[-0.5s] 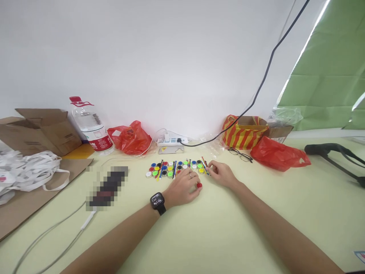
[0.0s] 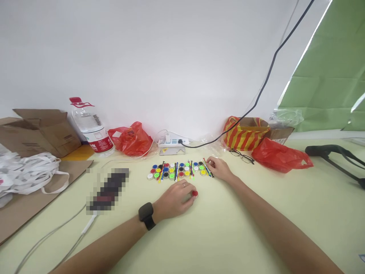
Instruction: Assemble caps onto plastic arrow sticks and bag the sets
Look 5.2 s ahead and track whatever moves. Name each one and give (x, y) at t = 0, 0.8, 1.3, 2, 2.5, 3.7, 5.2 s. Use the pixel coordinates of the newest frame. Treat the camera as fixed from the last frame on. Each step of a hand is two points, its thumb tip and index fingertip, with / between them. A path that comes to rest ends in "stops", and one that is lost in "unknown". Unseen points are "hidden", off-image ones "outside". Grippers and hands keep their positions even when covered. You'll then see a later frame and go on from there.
red round cap: (194, 193) (195, 194) (195, 193) (192, 189) (193, 189) (195, 197) (192, 186)
red plastic arrow stick: (205, 163) (212, 157) (216, 165) (195, 185) (194, 187) (197, 197) (193, 181)
left hand: (195, 197)/(197, 197) (195, 199)/(197, 197) (195, 200)/(200, 195) (197, 196)/(197, 190) (198, 201)/(198, 191) (196, 201)/(198, 200) (193, 183)/(189, 184)
right hand: (208, 165)/(208, 165) (213, 160)/(213, 161) (214, 166)/(214, 165) (202, 187)/(196, 184) (202, 195)/(200, 191) (203, 197)/(201, 202) (216, 167)/(217, 187)

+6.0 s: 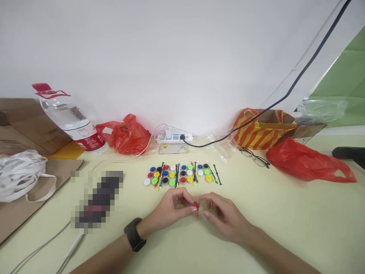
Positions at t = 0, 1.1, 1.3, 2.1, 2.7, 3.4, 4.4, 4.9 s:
red round cap: (196, 205) (235, 211) (242, 212) stops
red plastic arrow stick: (198, 207) (253, 243) stops
white round cap: (201, 173) (201, 173) (201, 173) (201, 173) (201, 173) (201, 173) (201, 173) (203, 181)
left hand: (197, 210)/(192, 207) (204, 230)/(208, 235) (203, 232)/(207, 237) (191, 224)/(192, 227) (191, 223)/(192, 226) (191, 220)/(192, 224) (191, 221)/(192, 225) (192, 221)/(193, 222)
right hand: (204, 214)/(200, 204) (239, 210)/(230, 201) (228, 187)/(226, 184) (217, 181)/(218, 181) (229, 162)/(223, 162) (216, 161)/(212, 162) (214, 176)/(214, 178) (216, 183)/(217, 185)

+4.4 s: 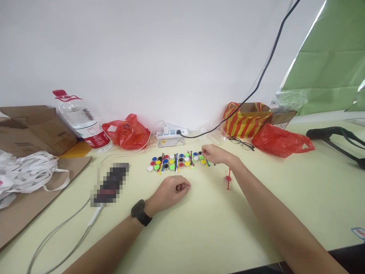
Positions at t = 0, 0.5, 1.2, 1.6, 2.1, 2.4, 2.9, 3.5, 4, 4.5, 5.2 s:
white round cap: (196, 158) (198, 164) (192, 189) (187, 184) (187, 178) (188, 180) (187, 180) (190, 182) (192, 183) (191, 182) (191, 180)
white plastic arrow stick: (205, 158) (203, 159) (195, 160) (194, 171) (188, 177) (188, 181) (188, 180) (191, 182) (191, 184) stops
left hand: (188, 187)/(189, 191) (189, 187)/(190, 189) (194, 194)/(194, 188) (191, 187)/(189, 184) (192, 185)/(191, 179) (193, 185)/(192, 181) (190, 185)/(192, 180) (190, 185)/(192, 185) (170, 164)/(164, 153) (158, 158)/(153, 149) (189, 181)/(193, 178)
right hand: (206, 157)/(206, 158) (208, 161)/(208, 162) (199, 161)/(195, 165) (194, 173)/(193, 169) (193, 177)/(193, 180) (191, 183)/(192, 185) (195, 182)/(193, 185) (195, 183)/(194, 184) (196, 179)/(195, 179) (196, 178)/(195, 179) (197, 175)/(194, 174)

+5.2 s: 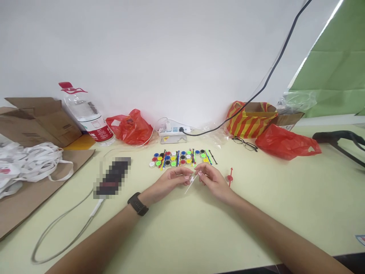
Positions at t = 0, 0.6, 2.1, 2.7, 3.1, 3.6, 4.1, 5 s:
red round cap: (230, 178) (230, 178) (230, 178) (230, 178) (204, 180) (204, 179) (200, 180) (201, 180)
red plastic arrow stick: (230, 177) (230, 177) (209, 178) (205, 180) (204, 178) (202, 179) stops
white round cap: (192, 177) (189, 177) (186, 173) (188, 173) (188, 172) (189, 174) (186, 171) (189, 174)
white plastic arrow stick: (191, 182) (190, 181) (186, 175) (190, 174) (187, 174) (191, 177) (188, 174) (190, 174)
left hand: (191, 178)/(194, 175) (190, 177)/(189, 176) (187, 172)/(186, 171) (188, 173)/(187, 171) (188, 172)/(188, 169) (188, 174)/(189, 172) (184, 170)/(186, 167) (192, 175)/(191, 171)
right hand: (198, 172)/(195, 172) (202, 175)/(196, 164) (209, 180)/(213, 184) (212, 166)/(213, 170) (206, 181)/(204, 181) (202, 182)/(193, 173) (202, 180)/(199, 180) (216, 167)/(218, 186)

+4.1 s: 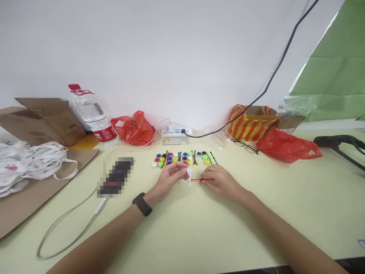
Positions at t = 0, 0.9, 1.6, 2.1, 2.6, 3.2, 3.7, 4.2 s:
red plastic arrow stick: (202, 180) (204, 178) (205, 178) (201, 178) (206, 179) hidden hidden (253, 182)
white round cap: (189, 171) (192, 174) (189, 171) (195, 183) hidden hidden hidden hidden
white plastic arrow stick: (190, 174) (193, 174) (190, 171) (196, 183) (203, 183) hidden hidden hidden
left hand: (187, 170)/(188, 167) (194, 175)/(194, 171) (192, 175)/(191, 170) (195, 181)/(197, 182) (190, 177)/(191, 176) (191, 183)/(194, 184) stops
right hand: (204, 181)/(201, 180) (219, 167)/(220, 186) (207, 182)/(203, 182) (200, 184)/(198, 177) (208, 185)/(208, 186) (234, 178)/(236, 178) (217, 167)/(212, 163) (212, 166)/(208, 160)

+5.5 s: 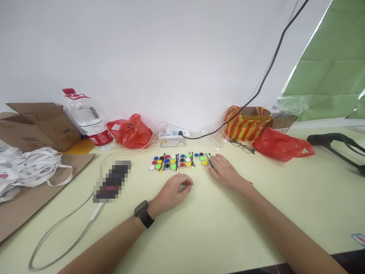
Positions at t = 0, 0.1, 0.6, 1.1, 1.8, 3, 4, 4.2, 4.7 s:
yellow round cap: (204, 163) (204, 163) (204, 163) (204, 163) (204, 163) (195, 187) (191, 182) stops
yellow plastic arrow stick: (208, 163) (208, 163) (208, 163) (208, 163) hidden (196, 180) (202, 174) (191, 179) (190, 185)
left hand: (190, 186)/(193, 189) (190, 186)/(193, 189) (190, 186)/(193, 189) (190, 186)/(193, 188) (190, 186)/(193, 189) (196, 193)/(197, 188) (195, 188)/(194, 181) (196, 187)/(196, 181) (197, 187)/(197, 183)
right hand: (210, 168)/(209, 164) (210, 168)/(208, 164) (209, 168)/(208, 165) (210, 169)/(207, 163) (208, 172)/(203, 165) (204, 181)/(203, 185) (200, 176)/(195, 178) (198, 180)/(192, 178) (196, 185)/(194, 182)

